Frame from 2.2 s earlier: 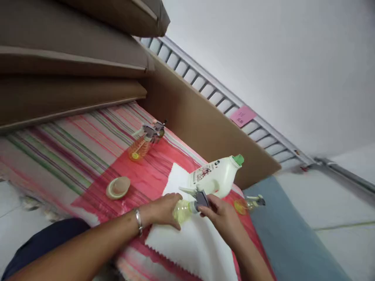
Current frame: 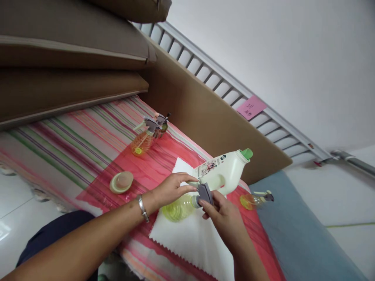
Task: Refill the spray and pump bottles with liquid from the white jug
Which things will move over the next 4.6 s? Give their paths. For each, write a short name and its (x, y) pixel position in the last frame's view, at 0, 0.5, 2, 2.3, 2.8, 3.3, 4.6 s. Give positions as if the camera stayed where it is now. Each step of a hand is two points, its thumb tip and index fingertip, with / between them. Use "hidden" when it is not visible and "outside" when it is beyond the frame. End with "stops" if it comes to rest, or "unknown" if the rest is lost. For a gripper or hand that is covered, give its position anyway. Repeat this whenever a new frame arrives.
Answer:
left hand: (196, 187)/(199, 181) (196, 185)/(197, 187) (196, 187)/(199, 189) (196, 188)/(198, 189) (195, 187)/(198, 188) (196, 188)/(198, 191) (194, 187)/(196, 188)
right hand: (201, 198)/(205, 205) (197, 202)/(197, 188) (194, 200)/(194, 190) (194, 200)/(193, 192) (192, 201)/(194, 195) (195, 201)/(194, 195) (192, 201)/(196, 189)

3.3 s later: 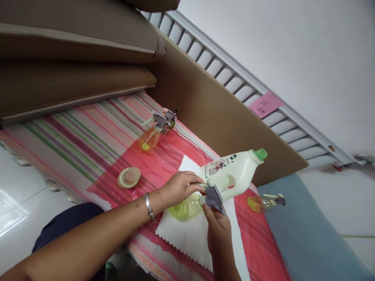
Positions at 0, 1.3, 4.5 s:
yellow spray bottle: (187, 207) (186, 208) (277, 220)
left hand: (205, 188)/(207, 191) (203, 187)/(205, 188) (191, 219)/(192, 205)
right hand: (203, 201)/(202, 194) (200, 201)/(203, 189) (253, 175)/(250, 161)

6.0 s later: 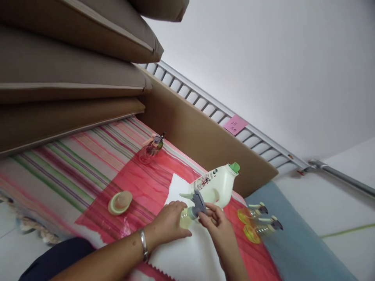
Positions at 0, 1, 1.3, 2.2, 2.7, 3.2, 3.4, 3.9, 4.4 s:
yellow spray bottle: (185, 219) (185, 221) (185, 224) (186, 223) (185, 222) (186, 222) (188, 227) (191, 233) (195, 247)
gray and green trigger spray head: (198, 203) (198, 209) (199, 214) (207, 223) (204, 222) (250, 229) (258, 236) (188, 207) (181, 209)
left hand: (191, 238)/(189, 210) (191, 236)/(196, 214) (191, 236)/(190, 217) (191, 239)/(190, 217) (191, 238)/(190, 215) (192, 242)/(190, 216) (193, 250)/(194, 220) (194, 257)/(201, 225) (198, 273)/(202, 238)
right hand: (200, 212)/(203, 209) (195, 216)/(193, 208) (192, 216)/(198, 206) (228, 222)/(231, 213) (216, 242)/(213, 230) (256, 229)/(254, 225) (258, 237)/(252, 235) (195, 206)/(189, 203) (229, 214)/(233, 213)

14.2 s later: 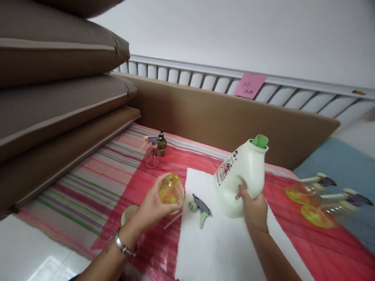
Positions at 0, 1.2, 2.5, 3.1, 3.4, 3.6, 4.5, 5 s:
yellow spray bottle: (171, 192) (173, 255) (217, 264) stops
gray and green trigger spray head: (201, 207) (214, 207) (260, 268) (252, 269) (248, 265) (247, 264) (242, 260) outside
white jug with green spout: (241, 176) (248, 182) stops
left hand: (180, 204)/(171, 176) (183, 275)/(169, 226) outside/(213, 241) outside/(213, 242) outside/(212, 240) outside/(212, 239) outside/(212, 239) outside/(212, 241)
right hand: (239, 185)/(241, 192) (214, 209)/(214, 206) (257, 270)/(254, 267) (249, 272)/(250, 272) (246, 269)/(244, 268) (246, 270)/(245, 269) (238, 264)/(235, 248) outside/(230, 255)

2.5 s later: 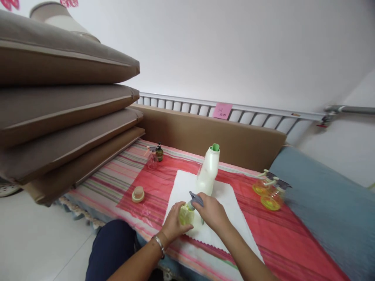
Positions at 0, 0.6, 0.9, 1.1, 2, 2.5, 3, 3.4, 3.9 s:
right hand: (196, 202)/(196, 204) (193, 204)/(194, 205) (191, 203)/(192, 204) (191, 202)/(191, 203) (188, 201)/(191, 199) (191, 209)/(186, 199) (187, 208)/(186, 197) (187, 208)/(186, 197) (186, 209)/(187, 200)

